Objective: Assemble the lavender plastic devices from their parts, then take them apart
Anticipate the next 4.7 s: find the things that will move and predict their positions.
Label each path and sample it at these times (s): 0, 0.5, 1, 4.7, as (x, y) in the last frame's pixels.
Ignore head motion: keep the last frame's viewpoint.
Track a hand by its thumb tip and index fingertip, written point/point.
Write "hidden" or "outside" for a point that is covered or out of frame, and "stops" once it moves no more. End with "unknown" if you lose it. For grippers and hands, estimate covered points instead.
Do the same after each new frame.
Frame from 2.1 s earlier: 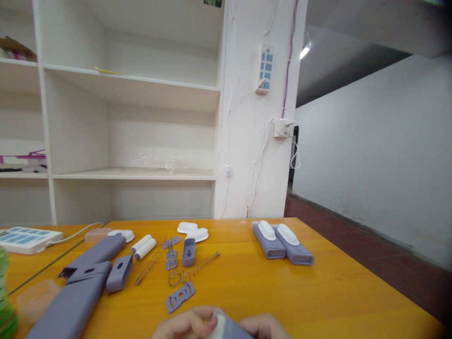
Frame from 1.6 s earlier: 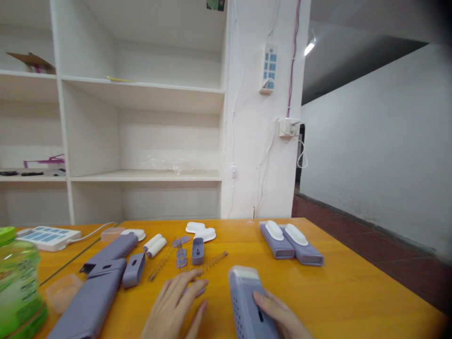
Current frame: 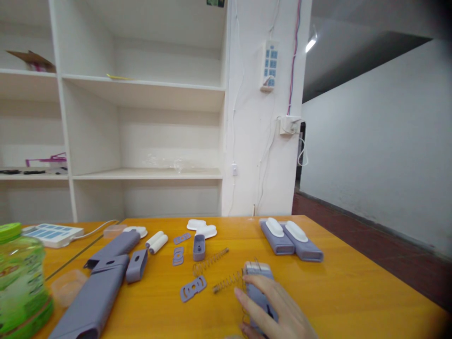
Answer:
flat lavender slotted plate: (193, 288) (193, 288) (193, 288) (228, 309)
tapered metal coil spring: hidden (293, 301) (266, 279) hidden
tapered metal coil spring: (230, 281) (226, 283) hidden (156, 279)
right hand: (251, 319)/(237, 295) (276, 293)/(264, 274) (262, 294)/(255, 269) (247, 336)/(234, 316)

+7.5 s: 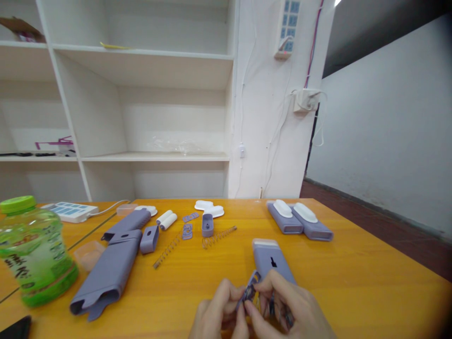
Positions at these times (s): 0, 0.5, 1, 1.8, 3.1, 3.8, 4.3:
right hand: (252, 302)/(262, 309) (253, 300)/(264, 306) (252, 304)/(255, 304) (260, 308)/(248, 290) (249, 300)/(252, 293) (252, 303)/(254, 305) (254, 307)/(251, 308)

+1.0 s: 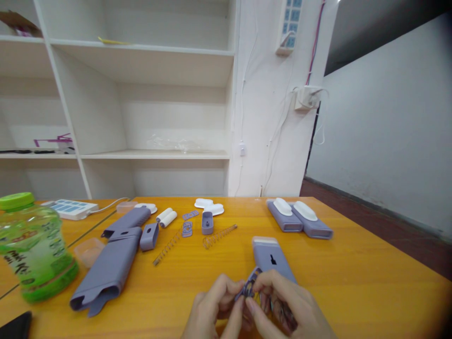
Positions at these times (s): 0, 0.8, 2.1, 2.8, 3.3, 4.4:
flat lavender slotted plate: (249, 285) (247, 288) (247, 286) (249, 291) (248, 291) (238, 296)
tapered metal coil spring: (275, 305) (269, 303) (274, 304) (276, 304) (275, 307) (278, 317)
left hand: (252, 298)/(247, 310) (251, 299)/(249, 301) (248, 301)/(251, 304) (256, 304)/(248, 316) (256, 308)/(248, 319) (240, 293)/(231, 293)
right hand: (252, 301)/(255, 300) (259, 305)/(248, 287) (249, 297)/(252, 290) (252, 299)/(253, 302) (254, 304)/(251, 304) (263, 303)/(247, 283)

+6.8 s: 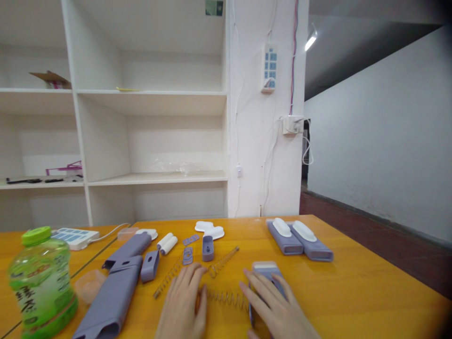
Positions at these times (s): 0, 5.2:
short lavender hollow housing: (208, 248) (204, 279)
left hand: (203, 291)/(210, 275) (194, 292)/(202, 278)

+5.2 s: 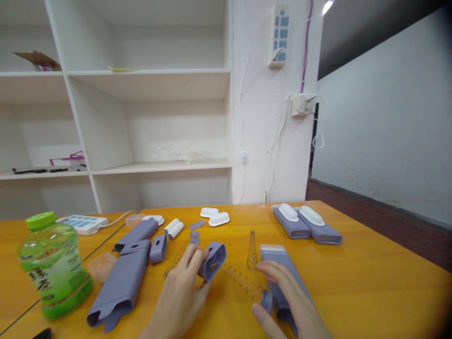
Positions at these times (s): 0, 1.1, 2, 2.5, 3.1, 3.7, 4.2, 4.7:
short lavender hollow housing: (213, 261) (244, 306) (231, 289) (239, 305) stops
tapered metal coil spring: (242, 281) hidden (250, 310) (256, 321) stops
left hand: (203, 273)/(210, 260) (232, 304)/(229, 314) (220, 301)/(222, 295) (229, 318)/(231, 312) (221, 317)/(238, 310) (227, 312)/(231, 312) stops

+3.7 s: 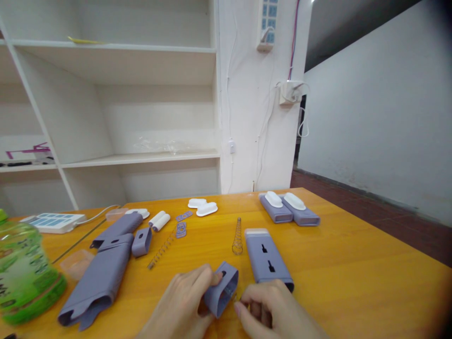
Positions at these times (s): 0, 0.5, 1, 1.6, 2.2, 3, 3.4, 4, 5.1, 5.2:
short lavender hollow housing: (222, 289) (222, 290) (222, 290) (226, 300) (222, 270) (213, 268) (208, 249) stops
tapered metal coil spring: (236, 299) (236, 300) (235, 300) (235, 295) (235, 289) (226, 305) (216, 284) stops
left hand: (210, 296)/(213, 296) (207, 298)/(214, 298) (210, 297)/(213, 299) (208, 310)/(218, 307) (199, 277)/(219, 269) (193, 271)/(212, 262) (182, 259)/(205, 243) (151, 239)/(159, 224) (168, 247)/(167, 236) (173, 248)/(174, 236)
right hand: (239, 308)/(249, 333) (240, 309)/(250, 334) (239, 307)/(249, 333) (237, 307)/(244, 329) (233, 297)/(228, 297) (242, 288)/(235, 260) (253, 262)/(249, 249) (260, 247)/(258, 232) (267, 242)/(259, 230) (268, 239)/(260, 229)

